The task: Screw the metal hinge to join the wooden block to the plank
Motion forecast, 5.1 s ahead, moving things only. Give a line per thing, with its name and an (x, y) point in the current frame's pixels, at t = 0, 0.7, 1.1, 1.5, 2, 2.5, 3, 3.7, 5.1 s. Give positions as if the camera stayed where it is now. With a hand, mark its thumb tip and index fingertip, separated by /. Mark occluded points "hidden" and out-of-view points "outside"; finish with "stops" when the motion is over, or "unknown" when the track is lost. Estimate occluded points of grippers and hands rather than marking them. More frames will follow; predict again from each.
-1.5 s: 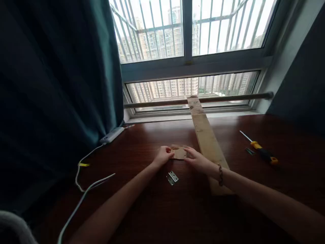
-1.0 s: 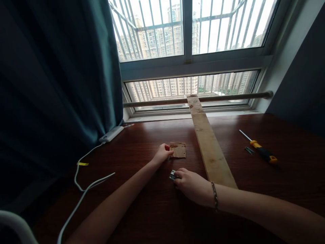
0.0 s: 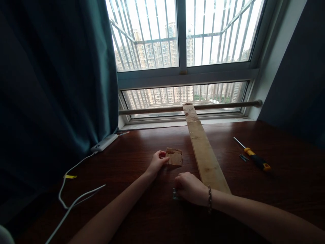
small wooden block: (174, 157) (174, 152) (176, 152) (176, 151) (178, 138) (182, 134) (182, 135) stops
metal hinge: (176, 194) (186, 156) (187, 154) (186, 156) (188, 142) (192, 134) stops
left hand: (171, 157)/(167, 155) (169, 154)/(167, 151) (170, 154)/(168, 150) (169, 151)/(168, 149) (187, 141)/(187, 139) (190, 135)/(189, 137) (190, 136)/(189, 136) (190, 138)/(189, 136) (189, 137)/(189, 139)
right hand: (181, 192)/(177, 192) (184, 152)/(186, 152) (185, 151)/(187, 149) (184, 152)/(184, 152) (186, 138)/(187, 138) (192, 132)/(193, 130) (191, 133)/(192, 131) (192, 133)/(195, 129) unknown

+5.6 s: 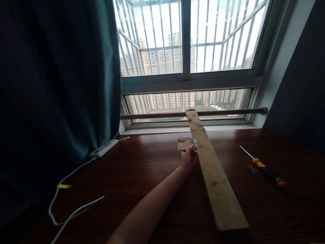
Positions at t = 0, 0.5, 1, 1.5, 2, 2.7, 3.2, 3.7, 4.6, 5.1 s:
metal screw: hidden hidden hidden (213, 144) (195, 142) (192, 141) (193, 142) (193, 142) (193, 141) hidden
metal screw: hidden hidden hidden hidden (250, 169) (250, 169) (250, 169) (250, 169) (198, 138) (193, 140)

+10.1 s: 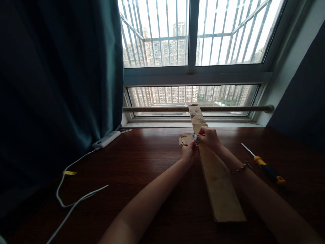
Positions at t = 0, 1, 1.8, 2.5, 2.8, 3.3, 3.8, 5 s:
small wooden block: (186, 139) (186, 142) (186, 140) (186, 141) (186, 141) (185, 139) (186, 139) (189, 146)
right hand: (200, 134)/(200, 136) (197, 138)/(192, 134) (197, 138)/(191, 135) (194, 138)/(192, 133) (195, 138)/(192, 134) (195, 138)/(192, 134) (194, 138)/(193, 134) (204, 131)/(204, 125)

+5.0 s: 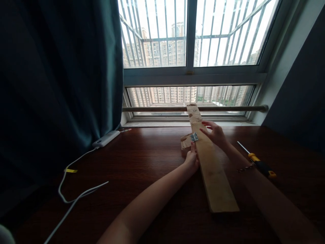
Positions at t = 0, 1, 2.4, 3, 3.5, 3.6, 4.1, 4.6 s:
small wooden block: (187, 144) (190, 144) (185, 138) stops
yellow and black screwdriver: (257, 163) (222, 172) (173, 133) (173, 133) (167, 129) (161, 119) (177, 116) (179, 117)
left hand: (193, 142)/(201, 147) (207, 165)/(214, 158) (180, 135)/(178, 134) (180, 134)/(179, 132) (175, 125)/(173, 128) (171, 116)/(167, 120) (185, 109)/(180, 114) (186, 110)/(181, 115)
right hand: (201, 130)/(201, 124) (224, 168)/(217, 168) (194, 145)/(194, 125) stops

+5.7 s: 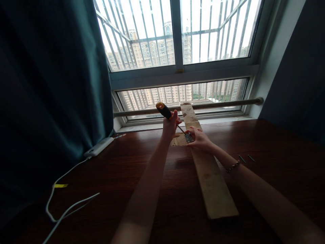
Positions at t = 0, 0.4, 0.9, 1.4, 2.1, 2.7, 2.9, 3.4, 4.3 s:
yellow and black screwdriver: (171, 118) (170, 118) (172, 118) (173, 117) (172, 118) (175, 118) (177, 120) (172, 115) (178, 116)
left hand: (177, 111)/(176, 118) (176, 111)/(176, 118) (179, 113)/(177, 119) (182, 118)/(176, 112) (177, 116)/(173, 112) (181, 120)/(174, 112) (182, 122)/(178, 115) (178, 111)/(169, 108) (185, 114)/(175, 110)

